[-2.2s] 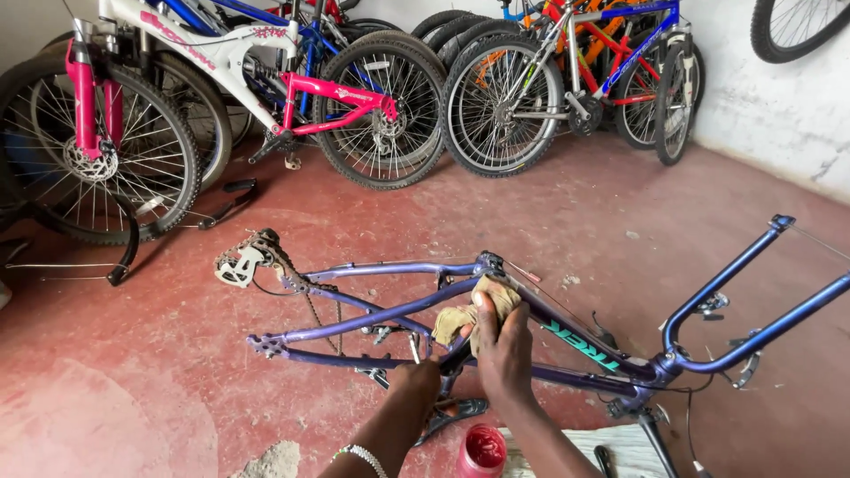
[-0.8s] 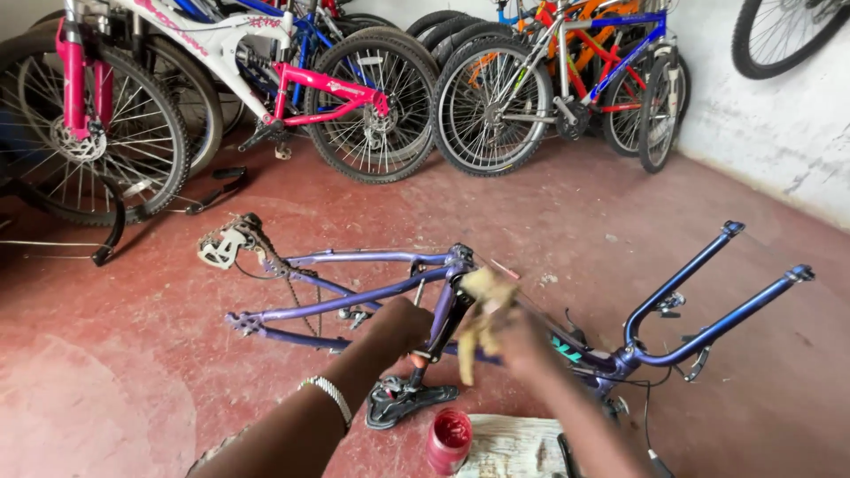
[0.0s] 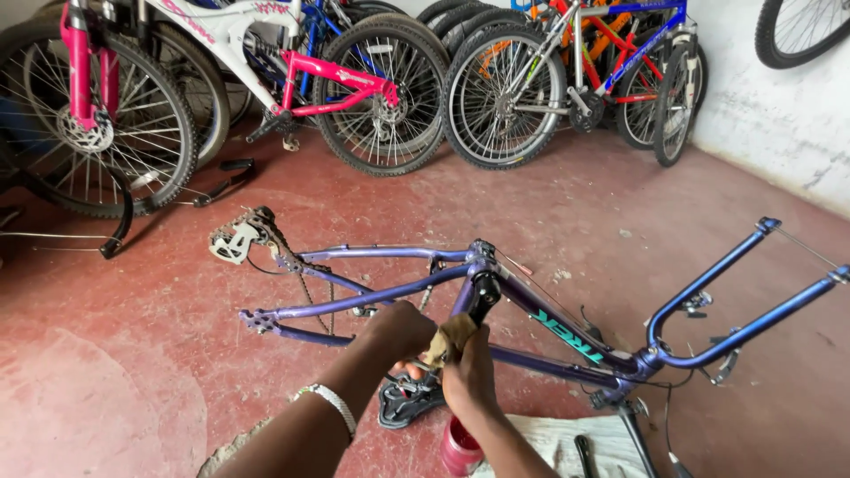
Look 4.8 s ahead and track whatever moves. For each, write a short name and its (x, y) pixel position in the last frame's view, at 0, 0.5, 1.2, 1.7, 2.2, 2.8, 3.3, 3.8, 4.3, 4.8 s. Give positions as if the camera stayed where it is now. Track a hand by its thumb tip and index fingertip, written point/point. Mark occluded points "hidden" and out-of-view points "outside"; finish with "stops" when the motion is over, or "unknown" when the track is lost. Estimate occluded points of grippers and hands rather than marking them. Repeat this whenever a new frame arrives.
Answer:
dirty tan rag: (449, 340) (453, 400) (420, 287) (364, 294) stops
metal hex key: (425, 299) (441, 301) (392, 246) (450, 280) (515, 318) (527, 284) (510, 295) (494, 307) stops
black crank arm: (479, 304) (470, 320) (470, 320) (470, 320) (474, 323) (475, 308) (460, 296) (452, 298) (455, 296) (459, 291)
left hand: (422, 343)/(420, 360) (450, 338)/(441, 347) (397, 259)/(383, 282) (457, 266)/(456, 298) (452, 293)/(459, 327) (449, 333)/(441, 335) (430, 291)/(425, 291) (421, 296)/(430, 297) (429, 294)/(427, 293) (425, 293)/(429, 270)
right hand: (449, 343)/(457, 330) (454, 401)/(467, 390) (465, 374)/(466, 376) (483, 320)/(475, 306) (524, 335)/(511, 327) (538, 283)/(539, 315) (518, 319)/(520, 329) (499, 325)/(503, 326) (512, 325)/(506, 326) (516, 323)/(508, 331)

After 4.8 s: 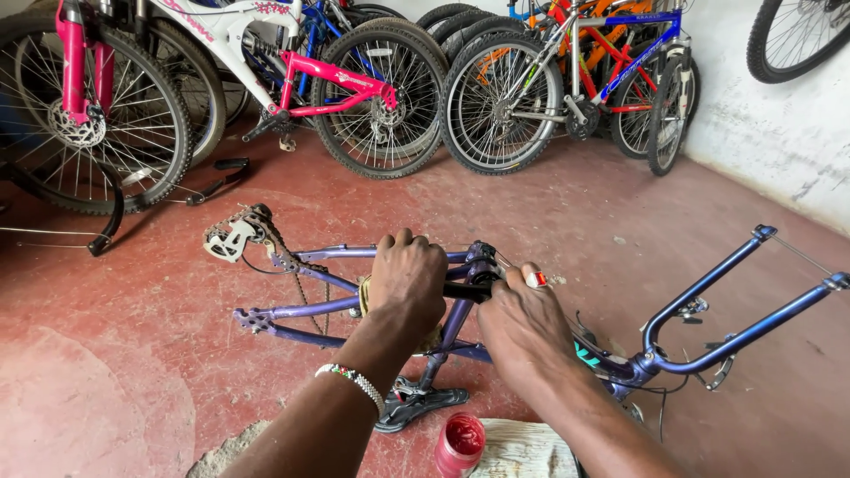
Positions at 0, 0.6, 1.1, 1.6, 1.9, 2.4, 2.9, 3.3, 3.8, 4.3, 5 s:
metal hex key: (494, 303) (497, 298) (483, 343) (497, 308) (494, 302) (521, 305) (527, 308) (453, 341) (486, 334) (497, 305) (499, 299)
left hand: (423, 293)/(427, 269) (445, 299)/(427, 277) (436, 284)/(428, 286) (423, 300)/(414, 305) (428, 291)/(417, 288) (425, 297)/(414, 295) (427, 298)/(417, 299) (423, 299)/(422, 307) (427, 290)/(427, 288) (426, 299)/(426, 291) (431, 297)/(427, 292)
right hand: (513, 324)/(505, 331) (505, 303)/(503, 328) (497, 332)/(486, 363) (498, 320)/(509, 316) (490, 316)/(509, 311) (507, 320)/(511, 309) (501, 309)/(508, 308) (516, 302)/(486, 318) (482, 334)/(464, 349) (515, 324)/(506, 313) (500, 314)/(515, 308)

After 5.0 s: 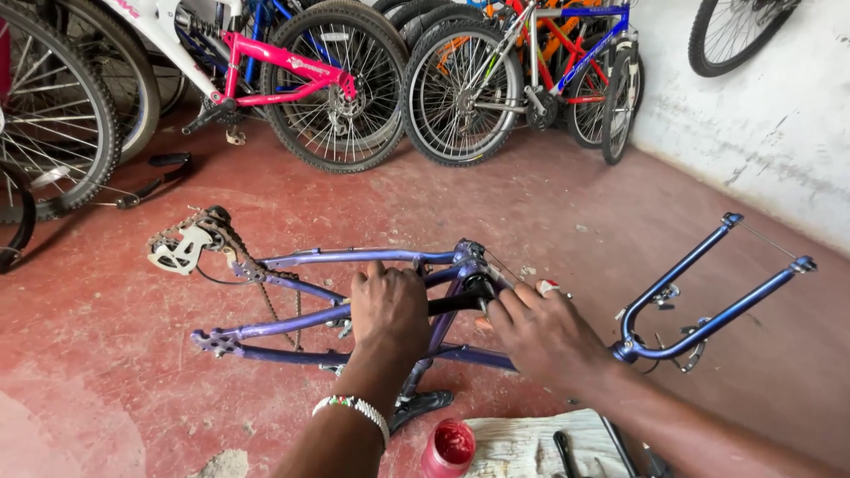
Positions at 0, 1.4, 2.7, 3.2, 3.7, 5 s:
metal hex key: (485, 307) (482, 301) (485, 309) (482, 308) (512, 280) (497, 275)
left hand: (410, 308)/(405, 302) (408, 309)/(405, 303) (417, 318)/(407, 314) (427, 315)/(404, 321) (427, 321)/(410, 320) (433, 323)/(411, 311)
right hand: (487, 323)/(503, 315) (492, 313)/(474, 344) (491, 324)/(495, 322) (482, 321)/(492, 317) (502, 312)/(499, 306) (498, 338)/(512, 302)

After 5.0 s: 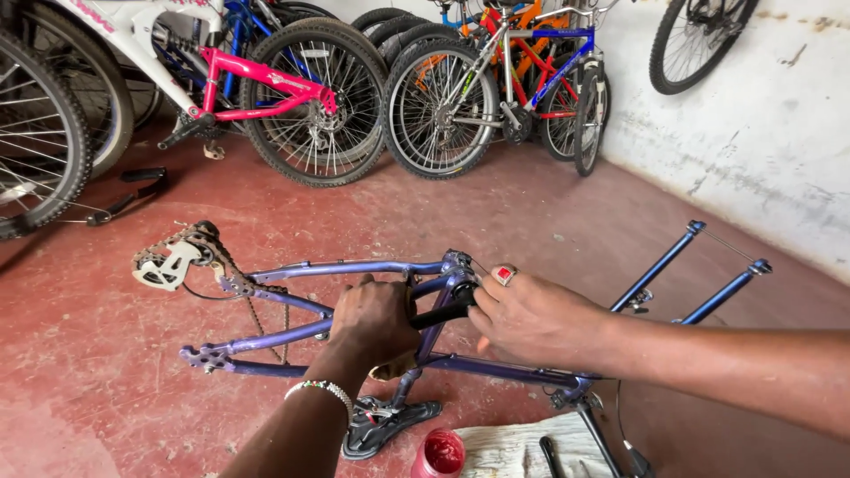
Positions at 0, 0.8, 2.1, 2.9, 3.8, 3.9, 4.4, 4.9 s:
metal hex key: (478, 281) (487, 315) (477, 314) (470, 313) (472, 318) (482, 308) stops
black crank arm: (433, 317) (472, 296) (450, 306) (433, 323) (422, 329) (424, 327) (430, 326) (440, 316)
left hand: (419, 329)/(397, 318) (404, 315)/(400, 321) (400, 316)/(394, 312) (396, 321)/(386, 320) (398, 321)/(391, 327) (401, 321)/(390, 330) (406, 321)/(389, 325) (394, 319)/(391, 335)
right hand: (481, 342)/(493, 307) (508, 315)/(502, 309) (474, 314)/(469, 331) (477, 321)/(467, 351) (474, 338)/(483, 333) (475, 339)/(480, 322) (480, 338)/(488, 328) (471, 322)/(491, 311)

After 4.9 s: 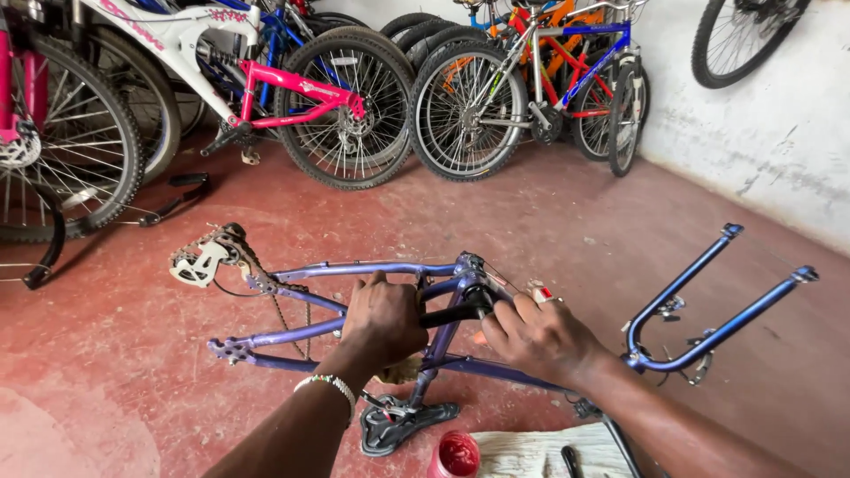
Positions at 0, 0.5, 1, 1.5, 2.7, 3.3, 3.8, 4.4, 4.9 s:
purple Trek bicycle frame: (515, 313) (515, 313) (515, 313) (515, 313) (515, 313) (515, 313) (511, 317) (527, 283) (549, 223)
dirty tan rag: (401, 368) (401, 368) (401, 368) (401, 368) (414, 369) (548, 343) (506, 344) (512, 296) (514, 284)
black crank arm: (442, 317) (452, 319) (445, 313) (445, 311) (448, 313) (448, 313) (448, 313) (490, 247) (704, 146)
left hand: (408, 321)/(405, 337) (422, 327)/(408, 326) (427, 334)/(405, 322) (410, 326)/(406, 328) (485, 408)/(479, 410) (508, 265)/(498, 287) (411, 274)/(410, 275) (385, 189)/(379, 192) (425, 189)/(418, 214)
right hand: (481, 325)/(500, 315) (493, 333)/(511, 320) (489, 314)/(514, 319) (474, 324)/(509, 317) (469, 360)/(448, 399) (583, 293)/(569, 310) (545, 313)/(533, 310) (533, 272)/(531, 277) (545, 194)/(543, 196)

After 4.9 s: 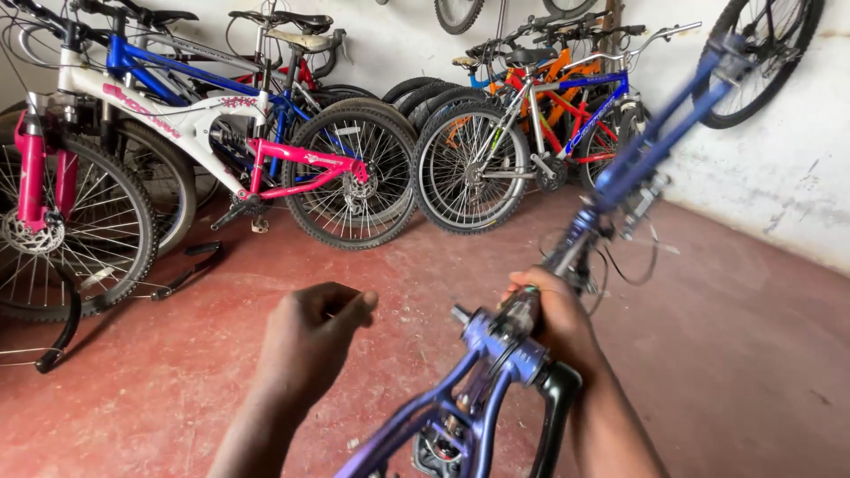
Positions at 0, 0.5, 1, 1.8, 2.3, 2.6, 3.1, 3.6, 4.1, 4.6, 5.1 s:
purple Trek bicycle frame: (525, 312) (480, 323) (443, 353) (400, 335) (426, 325) (451, 352) (467, 402) (454, 401) (450, 395) (464, 398) (466, 393)
dirty tan rag: (506, 367) (500, 364) (492, 359) (624, 462) (593, 388) (616, 358) (597, 368) (575, 366) (572, 360) (586, 354) (581, 340)
black crank arm: (554, 425) outside outside (560, 455) outside outside outside (566, 472) outside (544, 402) (557, 395)
left hand: (368, 300)/(365, 325) (445, 286)/(476, 316) (397, 276)/(436, 296) (331, 302)/(382, 322) (381, 283)/(400, 311) (437, 326)/(441, 343) (454, 383)/(467, 392) (449, 385)/(458, 398) (239, 329)/(183, 351) (170, 309)/(191, 309) (161, 302)/(182, 315)
right hand: (519, 278)/(518, 280) (464, 275)/(459, 286) (453, 309)/(459, 327) (554, 475)/(589, 406) (561, 430)/(572, 374) (600, 398)/(601, 346) (602, 405)/(591, 359) (582, 408)/(569, 360) (590, 408)/(570, 359) (605, 398)/(591, 353) (604, 384)/(590, 340)

